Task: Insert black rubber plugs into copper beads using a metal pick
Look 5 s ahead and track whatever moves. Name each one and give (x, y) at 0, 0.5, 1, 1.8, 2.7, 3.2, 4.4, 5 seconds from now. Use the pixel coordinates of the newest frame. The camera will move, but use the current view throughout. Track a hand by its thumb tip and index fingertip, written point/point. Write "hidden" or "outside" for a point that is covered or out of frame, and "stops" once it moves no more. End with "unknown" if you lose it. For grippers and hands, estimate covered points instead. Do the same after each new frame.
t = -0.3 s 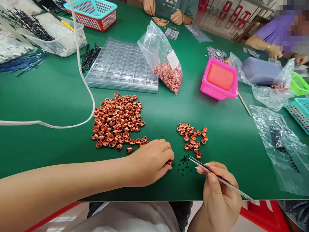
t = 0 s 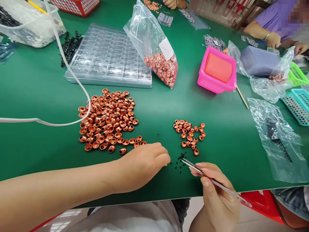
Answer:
metal tweezers: (215, 182) (212, 175) (211, 177) (210, 177) (207, 186) (205, 191) (201, 191) (201, 191)
left hand: (162, 160)/(163, 167) (163, 165)/(164, 162) (163, 166)/(165, 162) (162, 166)/(164, 161) (164, 166)/(164, 163) (165, 163)/(172, 165) stops
right hand: (203, 177)/(204, 172) (197, 170)/(200, 164) (197, 171)/(200, 168) (195, 170)/(198, 168) unknown

